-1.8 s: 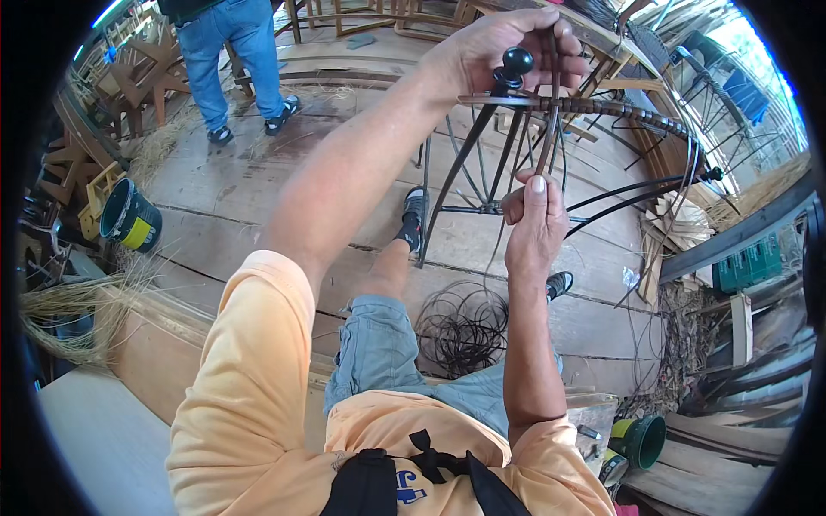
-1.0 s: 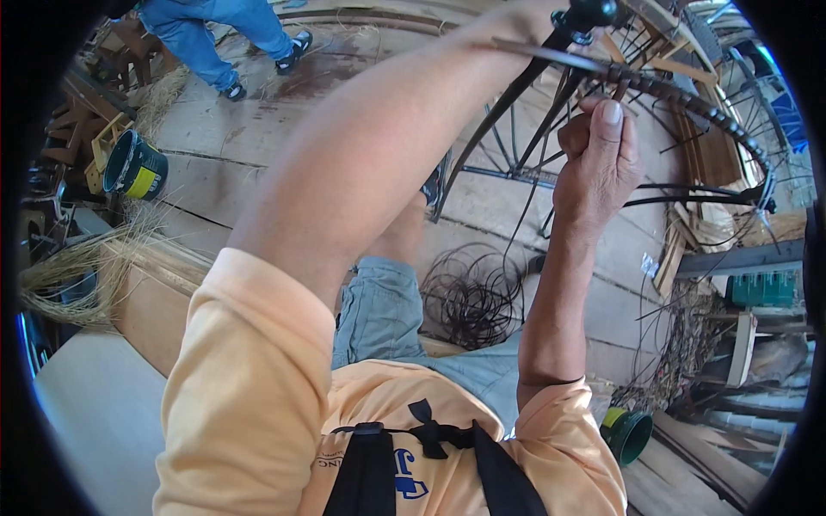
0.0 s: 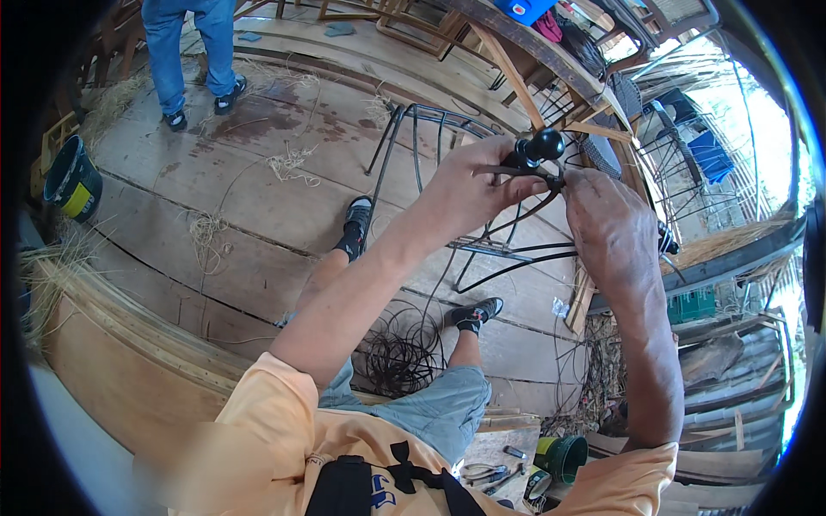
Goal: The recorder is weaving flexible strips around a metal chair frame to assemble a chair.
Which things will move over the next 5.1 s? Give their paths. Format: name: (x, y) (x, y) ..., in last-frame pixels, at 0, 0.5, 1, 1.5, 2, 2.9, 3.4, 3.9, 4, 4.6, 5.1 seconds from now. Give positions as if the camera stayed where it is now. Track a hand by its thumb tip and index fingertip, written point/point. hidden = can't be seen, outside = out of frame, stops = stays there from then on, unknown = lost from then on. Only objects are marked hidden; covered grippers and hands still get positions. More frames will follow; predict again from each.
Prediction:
black metal chair frame: (523, 226) (514, 223) (522, 233) (537, 219) (497, 228) (497, 228) (492, 237) (511, 244) (508, 244) (502, 229) (495, 217)
long brown weaving strip: (549, 196) (547, 185) (540, 199) (511, 187) (499, 204) (465, 247) (430, 265) (437, 274) (439, 274) (442, 293) (431, 309)
left hand: (543, 190)/(524, 165) (548, 170)/(523, 165) (548, 216)/(508, 130) (534, 199)/(513, 139) (435, 138)/(472, 142) (442, 238)/(446, 236) (439, 243)/(448, 239) (435, 178)/(427, 191) (434, 175)/(417, 191) (421, 185)/(406, 178) (431, 294)/(433, 302)
right hand: (577, 198)/(577, 183) (577, 192)/(576, 174) (580, 133)/(545, 118) (529, 108)/(510, 121) (511, 128)/(495, 145) (511, 173)/(495, 165) (419, 272)/(409, 281) (432, 282)/(424, 284) (432, 283)/(426, 286) (434, 303)/(427, 305) (424, 332)/(415, 340)

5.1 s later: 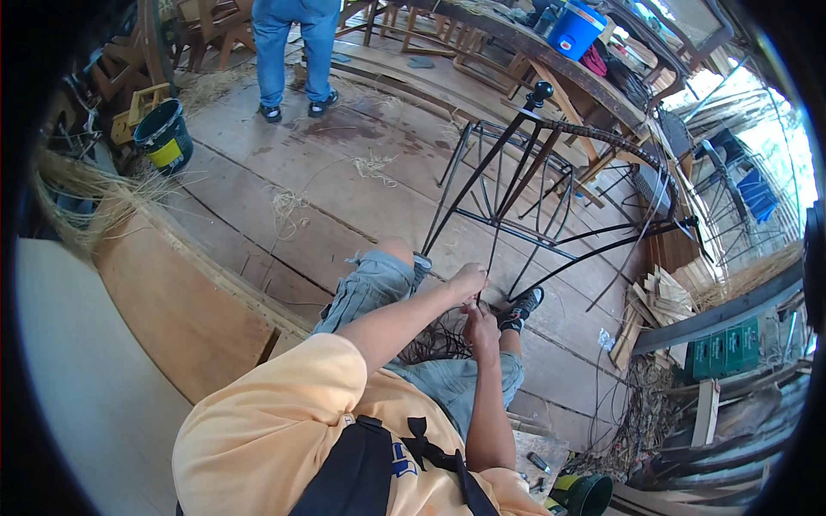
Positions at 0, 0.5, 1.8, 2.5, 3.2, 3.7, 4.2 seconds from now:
black metal chair frame: (542, 206) (542, 206) (530, 221) (532, 221) (532, 212) (537, 218) (532, 219)
long brown weaving strip: (483, 286) (485, 280) (491, 263) (487, 252) (505, 226) (499, 228) (506, 226)
left hand: (484, 276)/(485, 285) (471, 299)/(467, 296) (491, 231)/(499, 226) (489, 228)/(499, 224) (496, 235)/(498, 225) stops
right hand: (473, 303)/(463, 314) (492, 253)/(484, 254) (487, 269)/(480, 273) (490, 245)/(485, 243) (509, 226)/(510, 227) (503, 224)/(510, 223) (531, 220)/(529, 220)

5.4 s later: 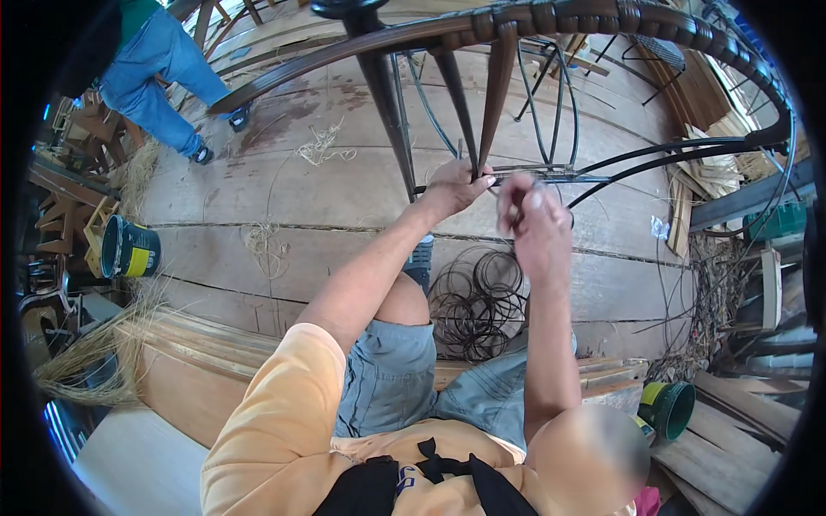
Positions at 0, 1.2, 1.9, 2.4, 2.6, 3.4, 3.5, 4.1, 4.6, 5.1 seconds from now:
long brown weaving strip: (501, 178) (552, 303) (529, 287) (512, 279) (534, 324) (650, 290) (655, 296) (613, 300) (580, 336) (509, 304)
left hand: (489, 180)/(486, 175) (474, 226)/(467, 231) (420, 228)/(405, 229) (398, 243)/(388, 243) (412, 241)/(405, 247) (632, 315)/(622, 330) (641, 313)/(634, 326) (599, 328)/(593, 332) (581, 361)/(586, 339) (436, 327)/(414, 325)
right hand: (520, 199)/(503, 191) (621, 384)/(620, 383) (600, 308)/(598, 310) (572, 336)/(573, 337) (606, 348)/(606, 339) (604, 381)/(610, 378) (599, 378)/(604, 374) (620, 341)/(618, 329) (574, 339)/(572, 334) (705, 302)/(710, 290)

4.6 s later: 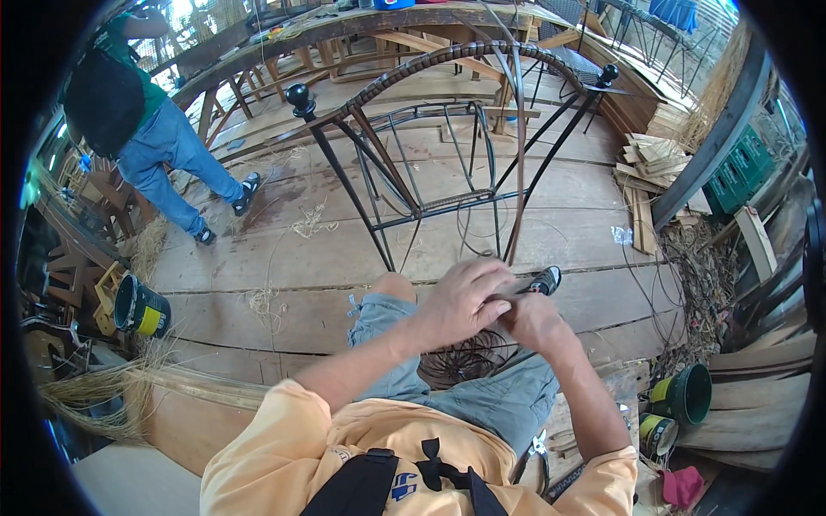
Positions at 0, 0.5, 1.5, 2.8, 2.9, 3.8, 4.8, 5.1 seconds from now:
long brown weaving strip: (506, 297) (447, 291) (500, 290) (441, 340) (439, 310) (431, 290) (376, 141) (370, 146)
left hand: (502, 305)/(503, 290) (394, 317)/(380, 323) (501, 308)/(489, 306) (258, 329)/(252, 330) (317, 325)/(311, 332) (289, 290)/(277, 283) (337, 68)/(331, 79) (337, 90)/(342, 85)
right hand: (511, 309)/(508, 306) (642, 251)/(645, 241) (523, 296)/(521, 285) (733, 325)/(737, 331) (684, 285)/(686, 286) (651, 225)/(647, 214) (377, 163)/(368, 171) (378, 167)/(369, 175)

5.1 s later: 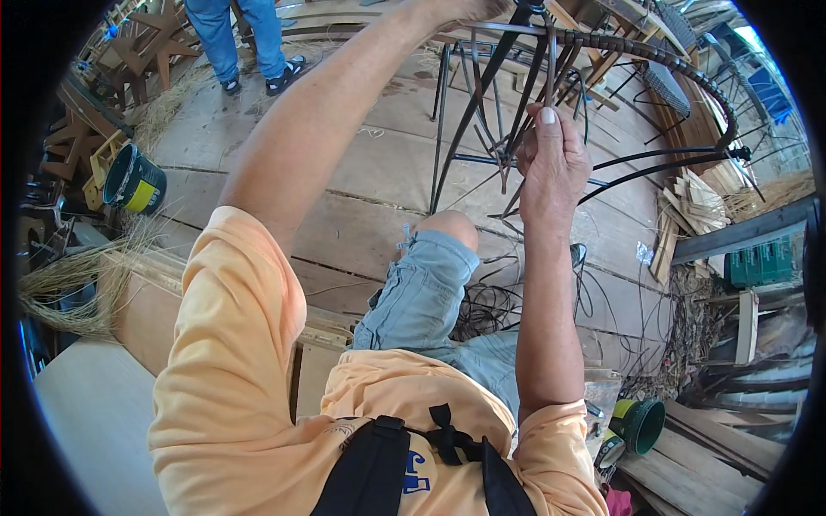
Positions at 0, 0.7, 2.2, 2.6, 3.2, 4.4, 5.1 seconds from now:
long brown weaving strip: (550, 84) (544, 94) (643, 134) (519, 299) (541, 323) (547, 326) (574, 270)
right hand: (549, 112)/(529, 112) (537, 117)/(520, 122) (700, 265)/(696, 253) (688, 322)/(691, 308) (673, 347)/(667, 345) (699, 351)/(698, 357) (699, 308)/(693, 307)

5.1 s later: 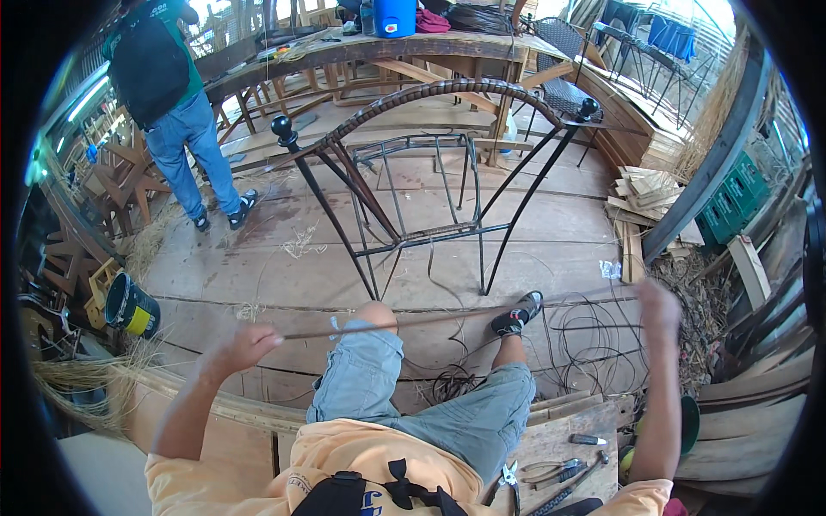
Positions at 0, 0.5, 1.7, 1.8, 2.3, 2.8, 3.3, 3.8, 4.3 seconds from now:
long brown weaving strip: (452, 313) (433, 334) (426, 295) (414, 286) (430, 301) (390, 263) (392, 297) (358, 269) (411, 309)
left hand: (277, 341)/(270, 345) (396, 353)/(388, 351) (310, 308)/(302, 313) (247, 301)/(244, 315) (395, 316)/(384, 311) (174, 283)/(185, 301) (335, 296)/(327, 293) (113, 278)/(124, 297) (373, 313)/(367, 309)
right hand: (644, 290)/(640, 292) (463, 302)/(464, 282) (560, 296)/(562, 298) (644, 280)/(644, 284) (445, 297)/(449, 282) (672, 270)/(675, 278) (444, 301)/(456, 303) (728, 292)/(731, 292) (431, 318)/(441, 305)

